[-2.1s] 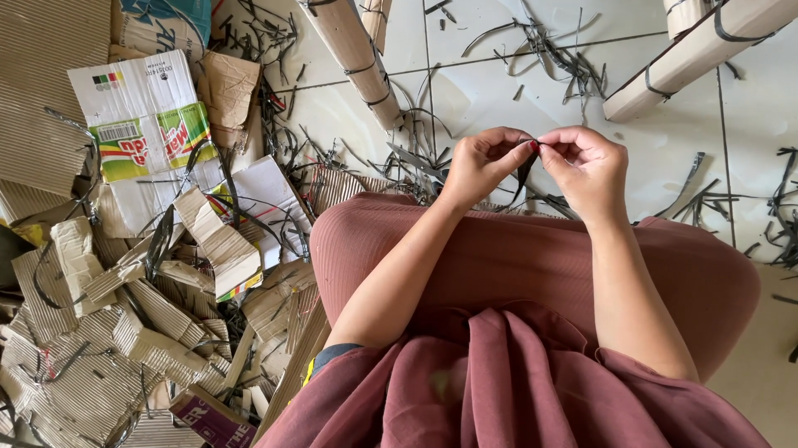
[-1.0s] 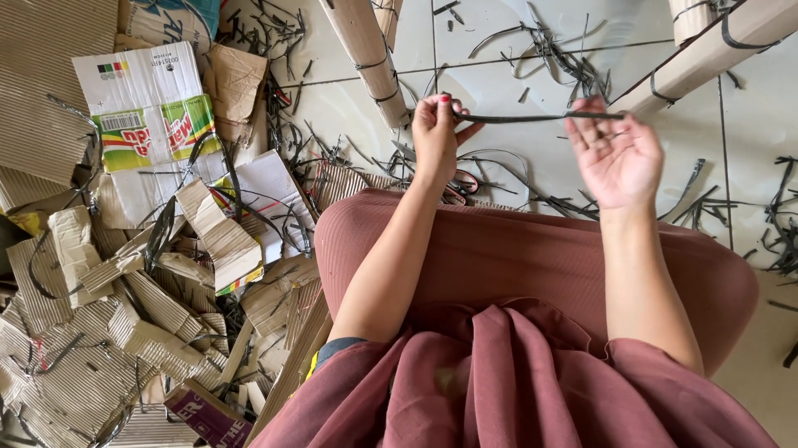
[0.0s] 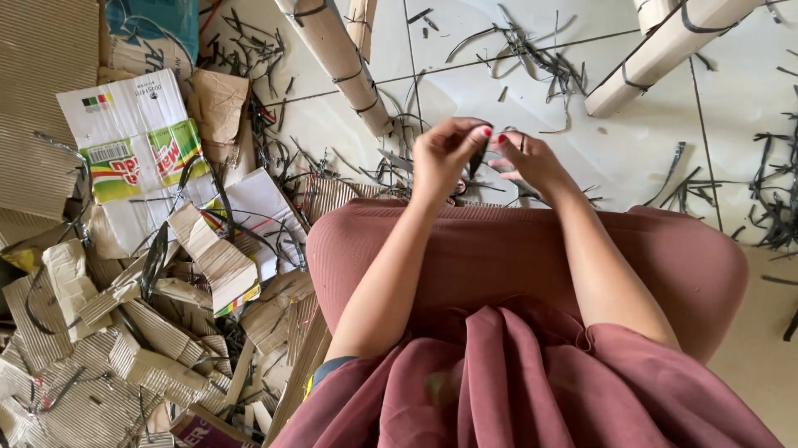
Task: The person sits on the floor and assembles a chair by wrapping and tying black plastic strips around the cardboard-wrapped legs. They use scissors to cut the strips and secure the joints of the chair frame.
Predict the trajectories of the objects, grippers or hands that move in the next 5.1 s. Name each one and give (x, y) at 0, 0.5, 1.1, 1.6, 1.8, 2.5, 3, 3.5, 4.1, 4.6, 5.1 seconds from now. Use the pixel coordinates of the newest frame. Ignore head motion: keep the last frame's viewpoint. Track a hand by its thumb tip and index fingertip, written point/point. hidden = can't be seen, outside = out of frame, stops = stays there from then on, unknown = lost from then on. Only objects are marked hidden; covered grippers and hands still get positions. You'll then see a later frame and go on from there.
black plastic strip: (478, 156) (494, 155) (489, 140) (514, 139) (535, 150) (404, 83) (454, 136) (489, 145) (501, 150) (505, 152) (495, 137)
left hand: (488, 130)/(482, 124) (499, 131)/(496, 129) (445, 107)/(458, 113) (484, 154)/(488, 157) (498, 171)/(497, 187) (410, 95)/(416, 111) (453, 134)/(469, 126) (486, 137)/(491, 134) (505, 140)/(502, 135) (503, 141)/(504, 138) (477, 128)/(482, 127)
right hand: (499, 136)/(493, 140) (508, 133)/(509, 127) (534, 117)/(537, 116) (542, 117)/(542, 126) (591, 97)/(585, 111) (537, 140)/(539, 168) (501, 203)/(514, 175) (501, 140)/(504, 133) (517, 131)/(516, 131) (518, 136)/(515, 134) (528, 129)/(527, 133)

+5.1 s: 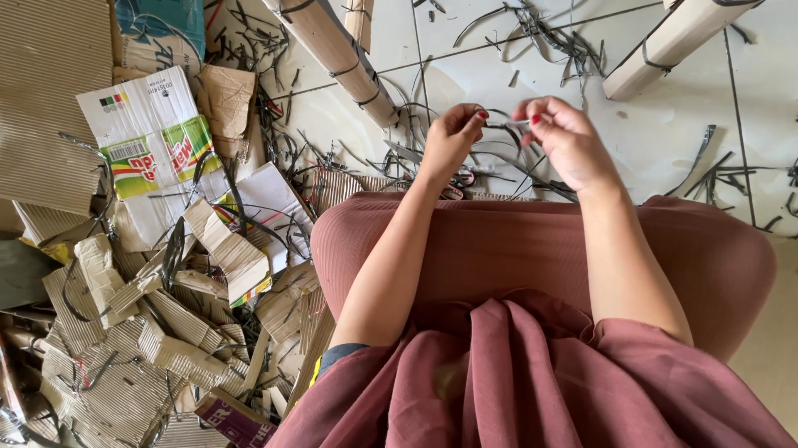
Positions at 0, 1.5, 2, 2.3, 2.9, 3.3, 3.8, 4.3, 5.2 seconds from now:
black plastic strip: (499, 126) (376, 123) (459, 161) (475, 149) (474, 110) (478, 129) (502, 141) (429, 107) (376, 91)
left hand: (481, 116)/(486, 115) (369, 91)/(373, 91) (469, 96)/(464, 100) (459, 86)/(454, 94) (433, 80)/(432, 91) (468, 93)/(457, 105) (496, 112)/(481, 86) (418, 85)/(419, 74) (351, 86)/(361, 87)
right hand: (531, 117)/(531, 121) (535, 154)/(540, 158) (482, 204)/(497, 170) (495, 162)/(499, 154) (504, 135)/(495, 124) (486, 134)/(486, 123) (508, 116)/(505, 119) (551, 115)/(545, 114) (536, 169)/(533, 169)

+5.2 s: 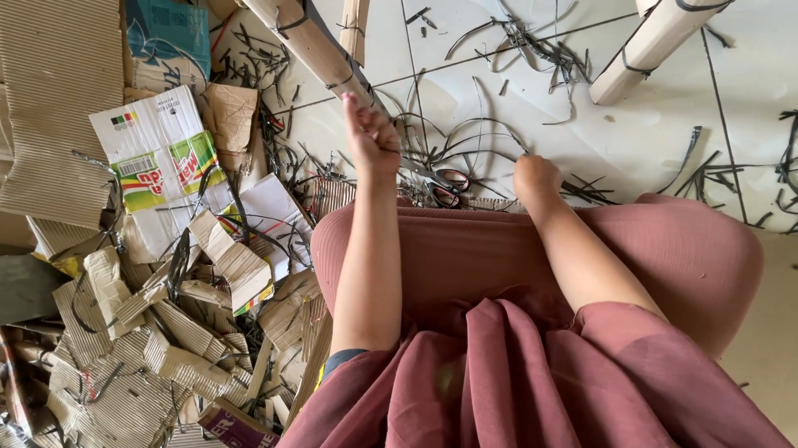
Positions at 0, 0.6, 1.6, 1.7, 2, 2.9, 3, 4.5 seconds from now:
black plastic strip: (372, 102) (466, 118) (485, 161) (485, 162) (485, 162) (476, 132) (475, 138) (422, 142)
left hand: (347, 98)/(357, 99) (466, 114)/(469, 114) (494, 122)/(496, 116) (493, 123)/(495, 117) (495, 124)/(497, 118) (443, 101)/(446, 104) (447, 99)/(451, 101) (483, 171)/(459, 174)
right hand: (531, 174)/(528, 174) (499, 124)/(498, 118) (510, 123)/(509, 120) (511, 123)/(509, 121) (512, 124)/(508, 124) (502, 153)/(501, 148) (509, 136)/(509, 137) (495, 190)/(504, 158)

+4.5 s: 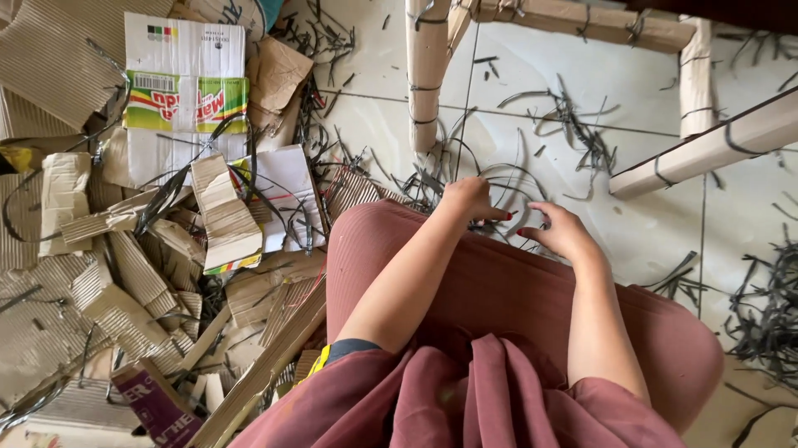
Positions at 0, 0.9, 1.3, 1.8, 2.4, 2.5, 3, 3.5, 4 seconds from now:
cardboard-wrapped wooden chair: (598, 25) outside outside outside outside outside outside outside outside
left hand: (509, 215)/(483, 209) (440, 102)/(406, 68) (426, 107)/(417, 89) (477, 124)/(477, 118) (555, 112)/(552, 129) (564, 122)/(562, 135) (609, 147)/(613, 152) (671, 124)/(677, 109) (733, 55)/(722, 66)
right hand: (518, 234)/(531, 209) (680, 155)/(708, 160) (681, 154)/(715, 159) (744, 212)/(787, 222) outside outside outside outside outside

